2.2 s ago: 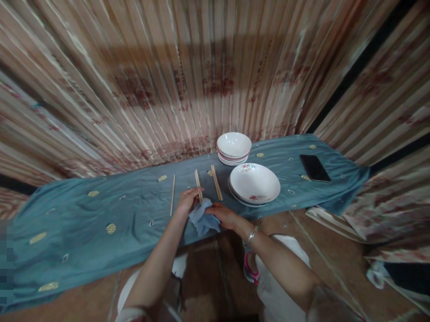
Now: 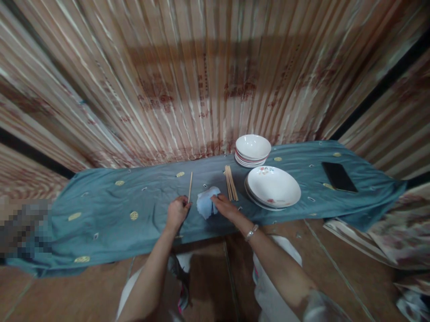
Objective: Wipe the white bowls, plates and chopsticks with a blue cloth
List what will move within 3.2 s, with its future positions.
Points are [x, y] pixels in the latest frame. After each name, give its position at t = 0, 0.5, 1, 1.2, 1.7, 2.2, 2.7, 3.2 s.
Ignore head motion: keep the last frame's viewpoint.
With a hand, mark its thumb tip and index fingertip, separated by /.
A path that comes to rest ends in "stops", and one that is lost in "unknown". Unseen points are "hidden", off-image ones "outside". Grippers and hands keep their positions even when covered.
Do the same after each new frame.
blue cloth: [208, 202] [201, 197] [213, 186] [216, 181] [206, 191] [199, 197] hidden hidden
single wooden chopstick: [190, 190] [202, 183] [209, 205] [211, 200] [204, 192] [200, 185] [209, 195] [205, 193]
left hand: [190, 204]/[189, 204] [202, 206]/[200, 209] [209, 220]/[208, 222] [209, 222]/[208, 224] [206, 212]/[206, 211] [202, 207]/[200, 209] [207, 214]/[204, 215] [205, 209]/[205, 211]
right hand: [211, 196]/[214, 206] [199, 201]/[198, 205] [212, 182]/[212, 184] [216, 176]/[216, 177] [204, 189]/[207, 191] [198, 200]/[201, 202] unknown

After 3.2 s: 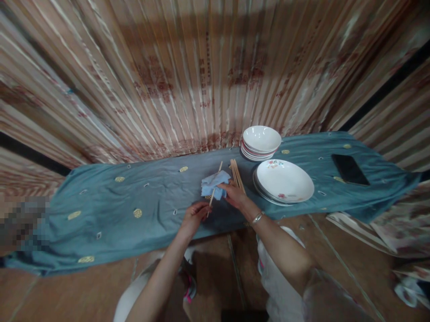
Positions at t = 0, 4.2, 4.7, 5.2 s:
blue cloth: hidden [209, 190] [208, 193] [219, 183]
single wooden chopstick: [214, 190] [215, 182] [215, 179] [216, 189]

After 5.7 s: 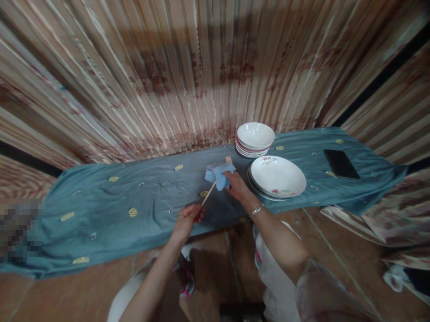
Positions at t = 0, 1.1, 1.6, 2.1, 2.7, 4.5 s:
blue cloth: hidden [210, 190] [212, 206] [221, 206] [231, 207] [232, 205]
single wooden chopstick: [210, 191] [213, 174] [205, 181] [207, 202] [207, 198] hidden
left hand: [203, 205]/[205, 211] [202, 195]/[203, 205] [199, 193]/[201, 184] [197, 194]/[201, 192] [191, 194]/[193, 195] [233, 182]/[229, 181]

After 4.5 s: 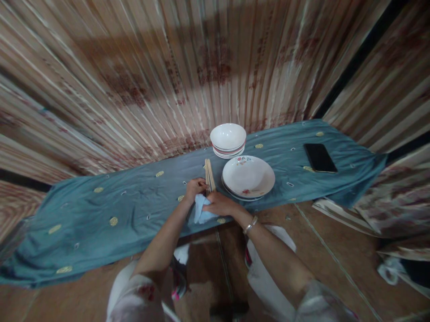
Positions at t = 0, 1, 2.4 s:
left hand: [211, 185]/[208, 185] [216, 184]/[208, 174] [202, 185]/[202, 186]

